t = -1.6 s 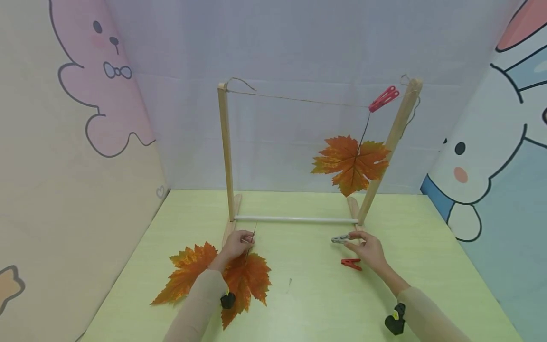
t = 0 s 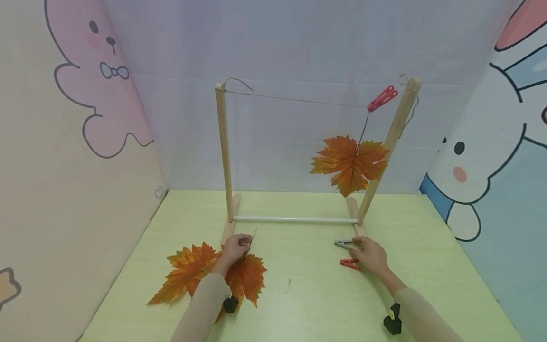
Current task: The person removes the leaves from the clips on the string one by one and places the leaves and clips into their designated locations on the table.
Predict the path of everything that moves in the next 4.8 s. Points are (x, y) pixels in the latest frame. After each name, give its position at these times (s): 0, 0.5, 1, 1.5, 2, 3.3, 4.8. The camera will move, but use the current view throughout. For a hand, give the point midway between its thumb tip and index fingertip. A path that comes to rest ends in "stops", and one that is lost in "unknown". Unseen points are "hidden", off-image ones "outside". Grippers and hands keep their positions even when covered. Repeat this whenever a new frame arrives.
orange maple leaf: (242, 276) (242, 276) (242, 276) (229, 267) stops
left hand: (250, 243) (249, 243) (249, 241) (250, 224) (260, 205) (291, 178) (346, 147)
right hand: (350, 246) (350, 247) (349, 246) (352, 244) (358, 232) (368, 192) (376, 151)

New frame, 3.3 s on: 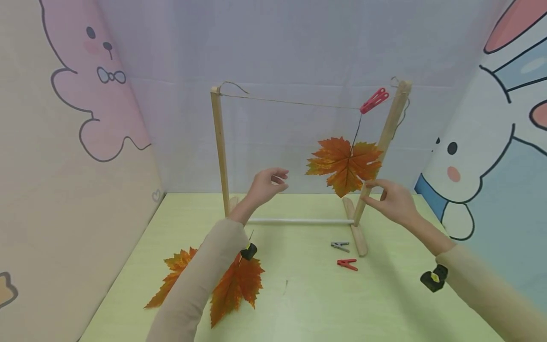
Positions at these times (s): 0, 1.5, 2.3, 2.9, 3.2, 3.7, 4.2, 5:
left hand: (287, 179) (340, 148) (350, 137) (357, 133) (358, 133) (359, 134) (358, 138) (354, 139)
right hand: (362, 192) (370, 152) (374, 129) (376, 124) (383, 115) (387, 93) (380, 92) (381, 98)

